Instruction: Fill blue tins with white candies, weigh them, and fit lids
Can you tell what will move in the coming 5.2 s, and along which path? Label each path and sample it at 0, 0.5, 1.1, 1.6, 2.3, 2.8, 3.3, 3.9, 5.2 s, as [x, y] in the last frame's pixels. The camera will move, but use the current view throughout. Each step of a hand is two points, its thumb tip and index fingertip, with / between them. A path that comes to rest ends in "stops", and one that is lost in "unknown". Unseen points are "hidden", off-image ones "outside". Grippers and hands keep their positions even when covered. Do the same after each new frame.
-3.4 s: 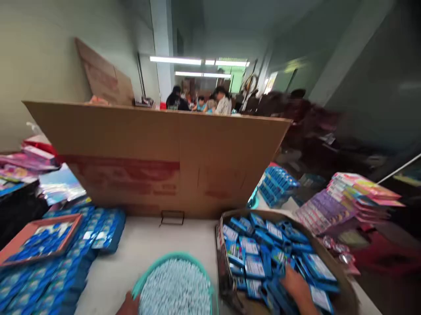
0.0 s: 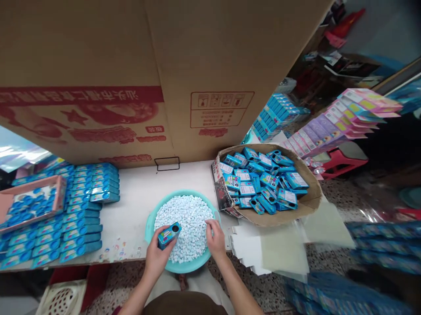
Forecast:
blue candy tin: [169, 234] [165, 243] [173, 245] [179, 244] [183, 236] [182, 235] [182, 236] [183, 240] [162, 242]
left hand: [176, 239]/[168, 228] [170, 246]/[164, 236] [171, 251]/[173, 238] [178, 248]/[180, 233] [184, 242]/[184, 228] [186, 240]/[184, 227] [184, 241]/[184, 227] [187, 241]/[183, 230] [167, 244]/[162, 234]
right hand: [210, 226]/[206, 222] [183, 222]/[187, 217] [190, 210]/[189, 217] [188, 214]/[186, 221] [191, 215]/[190, 223] [195, 209]/[193, 223] [191, 211]/[187, 222] [190, 217]/[180, 219] [177, 222]/[180, 216]

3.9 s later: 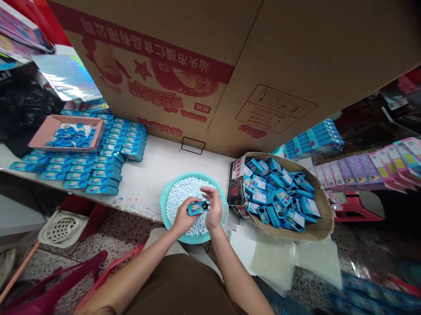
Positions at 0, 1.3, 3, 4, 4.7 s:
blue candy tin: [198, 208] [180, 202] [193, 205] [194, 209] [186, 208]
left hand: [201, 210]/[200, 200] [185, 205]/[182, 196] [197, 211]/[197, 200] [194, 213]/[197, 203] [193, 212]/[187, 203]
right hand: [216, 190]/[204, 188] [192, 193]/[194, 190] [214, 190]/[205, 193] [216, 192]/[206, 198] [199, 199]/[200, 191]

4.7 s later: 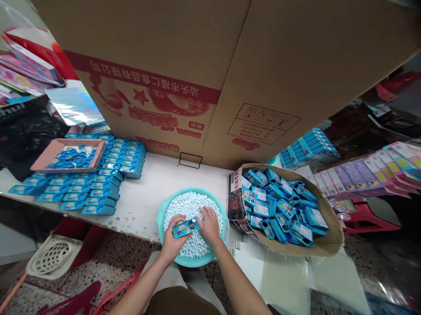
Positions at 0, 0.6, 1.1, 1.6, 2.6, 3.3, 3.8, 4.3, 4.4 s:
blue candy tin: [184, 227] [182, 224] [188, 225] [193, 226] [195, 225] [195, 227] [192, 221] [183, 204] [186, 201]
left hand: [192, 232]/[186, 222] [184, 228]/[182, 219] [190, 230]/[191, 219] [191, 230]/[196, 218] [197, 229]/[197, 218] [201, 229]/[196, 219] [195, 226]/[193, 216] [185, 208]/[185, 198] [187, 207]/[187, 197]
right hand: [199, 217]/[200, 209] [207, 206]/[203, 212] [210, 201]/[205, 209] [210, 202]/[204, 212] [219, 204]/[206, 211] [219, 207]/[208, 206] [217, 206]/[209, 207] [191, 215]/[193, 222] [192, 212]/[193, 223]

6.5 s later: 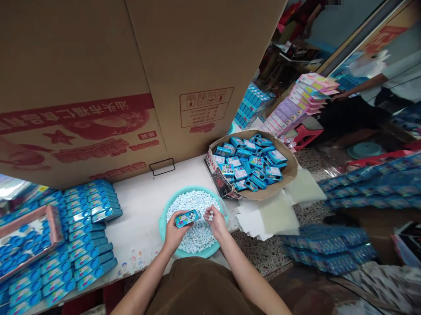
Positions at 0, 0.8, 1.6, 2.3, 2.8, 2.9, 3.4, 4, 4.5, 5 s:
blue candy tin: [187, 218] [180, 225] [182, 225] [194, 154] stops
blue candy tin: hidden hidden hidden [223, 171] [223, 171] [225, 170] [220, 174] [174, 217] [175, 219] [191, 227]
left hand: [194, 223]/[188, 214] [181, 227]/[183, 215] [188, 226]/[184, 217] [197, 153]/[195, 149] [228, 162]/[230, 154] [231, 166]/[232, 157] [227, 170]/[225, 163] [179, 218]/[172, 211] [179, 224]/[174, 215] [186, 235]/[191, 224]

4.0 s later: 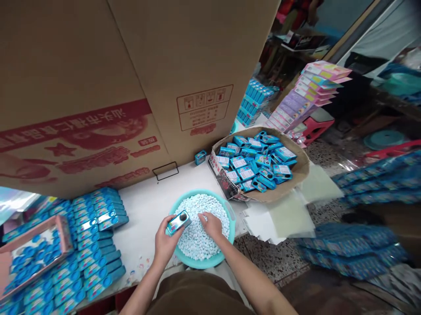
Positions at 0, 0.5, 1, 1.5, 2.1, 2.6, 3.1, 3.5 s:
blue candy tin: [178, 223] [180, 224] [196, 233] [199, 231] [198, 228] [200, 226] [203, 228] [204, 225]
left hand: [183, 226]/[176, 218] [183, 232]/[178, 222] [191, 243]/[195, 232] [190, 247]/[201, 233] [194, 243]/[198, 230] [198, 242]/[200, 229] [201, 242]/[203, 229] [202, 241]/[203, 228]
right hand: [201, 214]/[201, 217] [204, 212]/[202, 218] [215, 208]/[213, 215] [217, 213]/[211, 221] [216, 213]/[211, 218] unknown

